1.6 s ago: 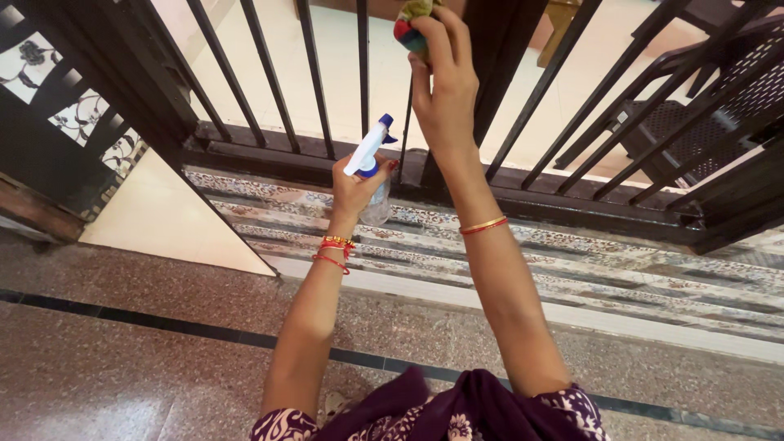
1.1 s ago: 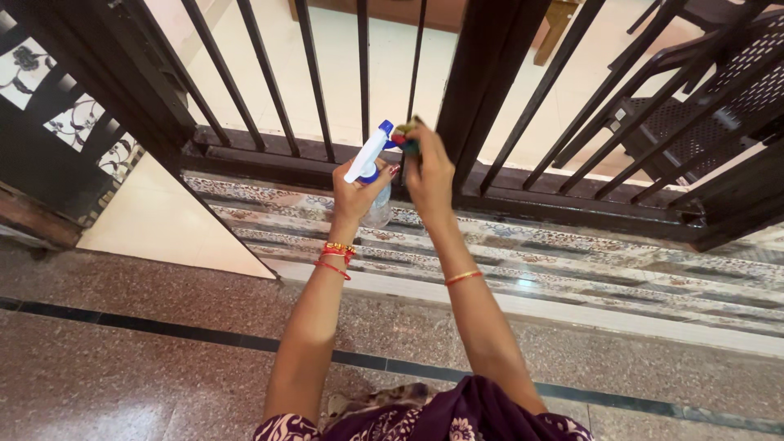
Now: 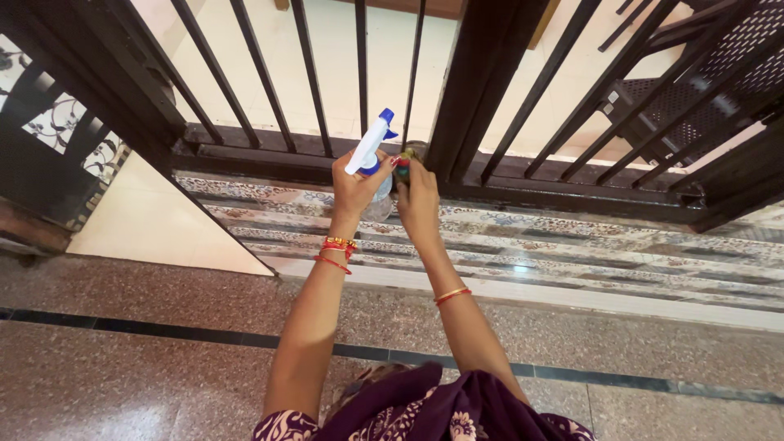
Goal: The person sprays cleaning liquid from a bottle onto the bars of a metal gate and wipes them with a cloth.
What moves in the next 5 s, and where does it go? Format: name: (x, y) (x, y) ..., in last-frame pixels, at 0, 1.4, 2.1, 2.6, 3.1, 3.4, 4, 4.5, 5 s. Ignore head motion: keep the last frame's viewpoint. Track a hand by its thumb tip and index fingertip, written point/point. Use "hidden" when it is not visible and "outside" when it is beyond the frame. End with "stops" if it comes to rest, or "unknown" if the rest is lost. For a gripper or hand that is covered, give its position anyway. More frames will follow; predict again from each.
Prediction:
clear spray bottle with white and blue nozzle: (374, 165) (370, 164) (367, 165) (369, 165) (369, 167) (370, 167) (370, 163) (371, 162) (355, 186)
multicolored cleaning cloth: (409, 160) (519, 37) (474, 126) (454, 178) (501, 120) (480, 63) (428, 172) (428, 179) (425, 181)
left hand: (392, 160)/(387, 158) (391, 158)/(384, 158) (389, 158)/(382, 159) (390, 160)/(382, 160) (390, 160)/(381, 162) (391, 158)/(382, 160) (391, 154)/(383, 155) (391, 153)/(383, 153) (372, 180)/(365, 178)
right hand: (403, 181)/(407, 158) (508, 61)/(544, 28) (468, 138)/(473, 126) (454, 188)/(459, 179) (495, 131)/(508, 117) (467, 85)/(487, 61) (432, 183)/(429, 167) (429, 193)/(426, 176) (430, 192)/(430, 178)

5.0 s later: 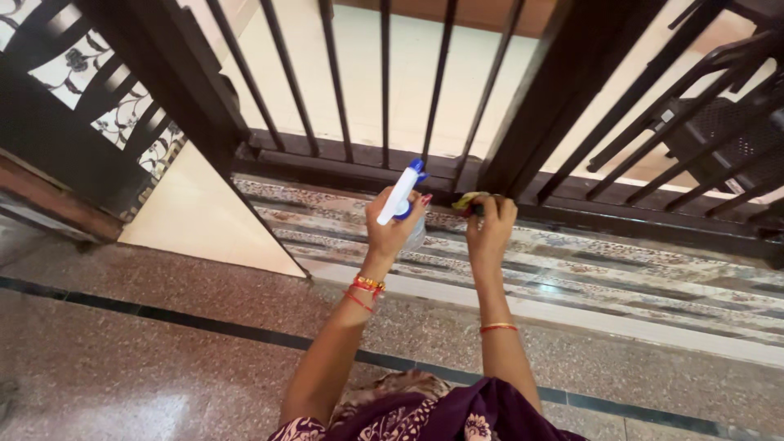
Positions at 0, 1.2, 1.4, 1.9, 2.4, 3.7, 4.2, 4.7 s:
clear spray bottle with white and blue nozzle: (404, 206) (293, 282) (288, 298) (289, 312) (299, 319) (353, 335) (316, 320) (318, 317)
multicolored cleaning cloth: (472, 203) (320, 177) (284, 177) (318, 184) (414, 199) (429, 208) (463, 83) (448, 124)
left hand: (422, 201)/(415, 198) (314, 278)/(305, 276) (309, 294)/(301, 292) (310, 307)/(302, 306) (319, 320)/(312, 316) (371, 338)/(368, 331) (333, 308)/(324, 307) (339, 306)/(333, 307)
right hand: (475, 214)/(477, 200) (336, 189)/(325, 170) (302, 187)/(288, 166) (338, 197)/(321, 173) (422, 216)/(419, 194) (429, 222)/(433, 207) (466, 87)/(457, 80) outside

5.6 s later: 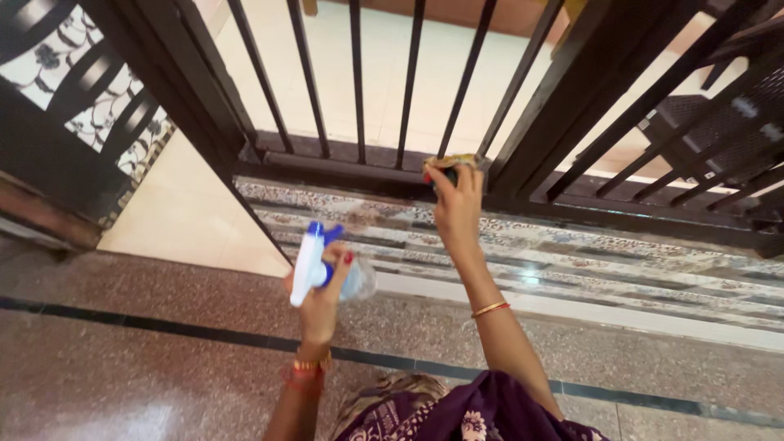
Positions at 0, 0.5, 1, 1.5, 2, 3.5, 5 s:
clear spray bottle with white and blue nozzle: (327, 268) (317, 200) (315, 184) (326, 151) (327, 143) (331, 145) (335, 145)
multicolored cleaning cloth: (448, 170) (450, 168) (465, 185) (416, 99) (356, 23) (425, 21) (418, 141)
left hand: (347, 260)/(341, 254) (336, 187)/(328, 186) (337, 170)/(328, 173) (347, 145)/(340, 146) (343, 137)/(341, 136) (350, 135)/(346, 140) (355, 137)/(349, 141)
right hand: (441, 190)/(430, 167) (457, 180)/(450, 157) (474, 179)/(477, 155) (429, 86)/(431, 71) (360, 55)/(343, 29) (408, 36)/outside (421, 157)/(419, 138)

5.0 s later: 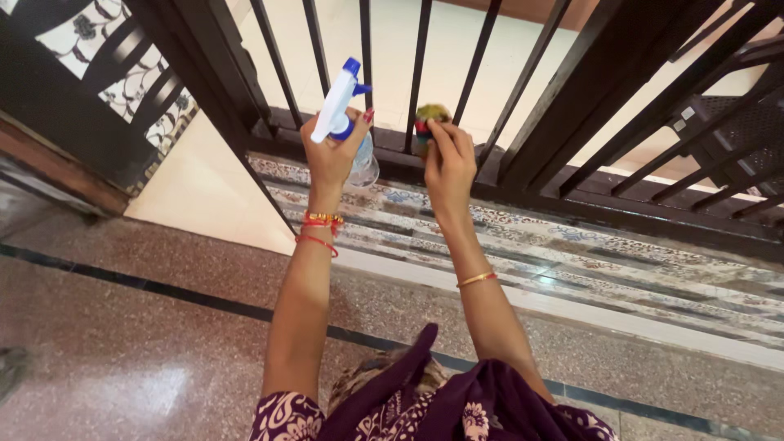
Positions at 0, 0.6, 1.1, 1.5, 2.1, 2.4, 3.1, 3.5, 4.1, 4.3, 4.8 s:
clear spray bottle with white and blue nozzle: (345, 123) (339, 119) (339, 120) (344, 115) (352, 121) (367, 118) (373, 110) (370, 114) (369, 116) (364, 112) (364, 112)
multicolored cleaning cloth: (430, 124) (422, 147) (420, 140) (422, 147) (418, 173) (416, 176) outside (420, 93) (417, 80) (408, 43) outside
left hand: (366, 115)/(360, 119) (360, 106)/(353, 111) (358, 107)/(353, 111) (364, 108)/(360, 111) (368, 117)/(370, 105) (378, 121)/(374, 110) (392, 111)/(387, 106) (391, 111)/(384, 110) (386, 112)/(382, 109) (381, 107)/(381, 102) (381, 110)/(376, 102)
right hand: (432, 141)/(431, 121) (428, 170)/(418, 146) (427, 173)/(417, 140) (414, 171)/(415, 145) (419, 184)/(427, 167) (421, 185)/(433, 163) outside (423, 112)/(413, 88) (424, 89)/(422, 59) (419, 49)/(418, 19) outside

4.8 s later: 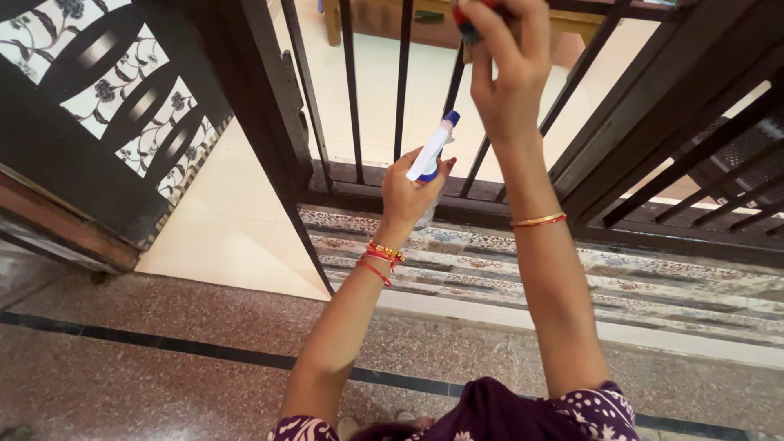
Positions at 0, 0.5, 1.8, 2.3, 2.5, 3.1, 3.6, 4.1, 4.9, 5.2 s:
multicolored cleaning cloth: (472, 22) (455, 130) (498, 134) (487, 164) (510, 117) (483, 135) (462, 196) (459, 158) (474, 195) (468, 200)
right hand: (486, 36)/(473, 7) (462, 146)/(457, 125) (495, 145)/(497, 132) (490, 171)/(488, 157) (511, 126)/(514, 111) (477, 155)/(476, 136) (460, 211)/(458, 189) (453, 183)/(452, 160) (442, 203)/(442, 194) (452, 206)/(451, 189)

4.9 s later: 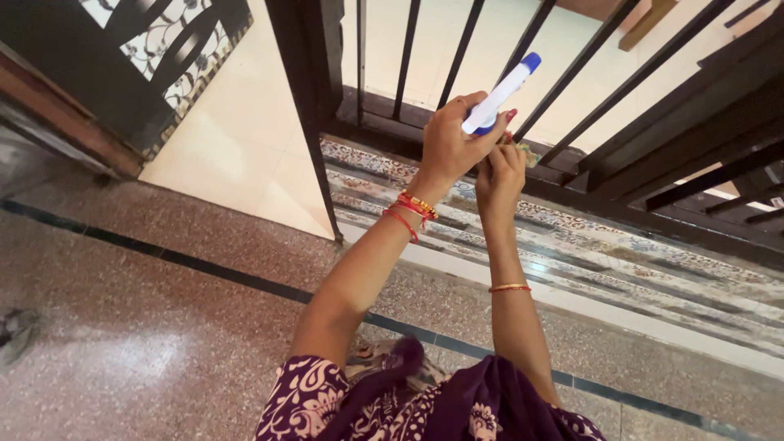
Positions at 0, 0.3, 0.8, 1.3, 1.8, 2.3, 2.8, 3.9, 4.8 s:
clear spray bottle with white and blue nozzle: (489, 113) (487, 113) (489, 110) (484, 112) (480, 115) (480, 115) (481, 116) (484, 125) (495, 135)
multicolored cleaning cloth: (519, 153) (512, 158) (619, 52) (544, 117) (530, 147) (738, 22) (596, 121) (585, 66) (698, 121)
left hand: (508, 116)/(499, 105) (504, 116)/(495, 101) (508, 112)/(494, 99) (503, 111)/(490, 99) (500, 114)/(488, 97) (501, 111)/(495, 105) (501, 114)/(493, 105) (511, 123)/(501, 123) (525, 135)/(518, 129)
right hand: (481, 157)/(484, 147) (492, 162)/(496, 142) (607, 66)/(636, 43) (532, 121)/(547, 116) (523, 148)/(536, 138) (713, 13)/outside (593, 117)/(617, 116) (571, 85)/(589, 56) (693, 128)/(728, 109)

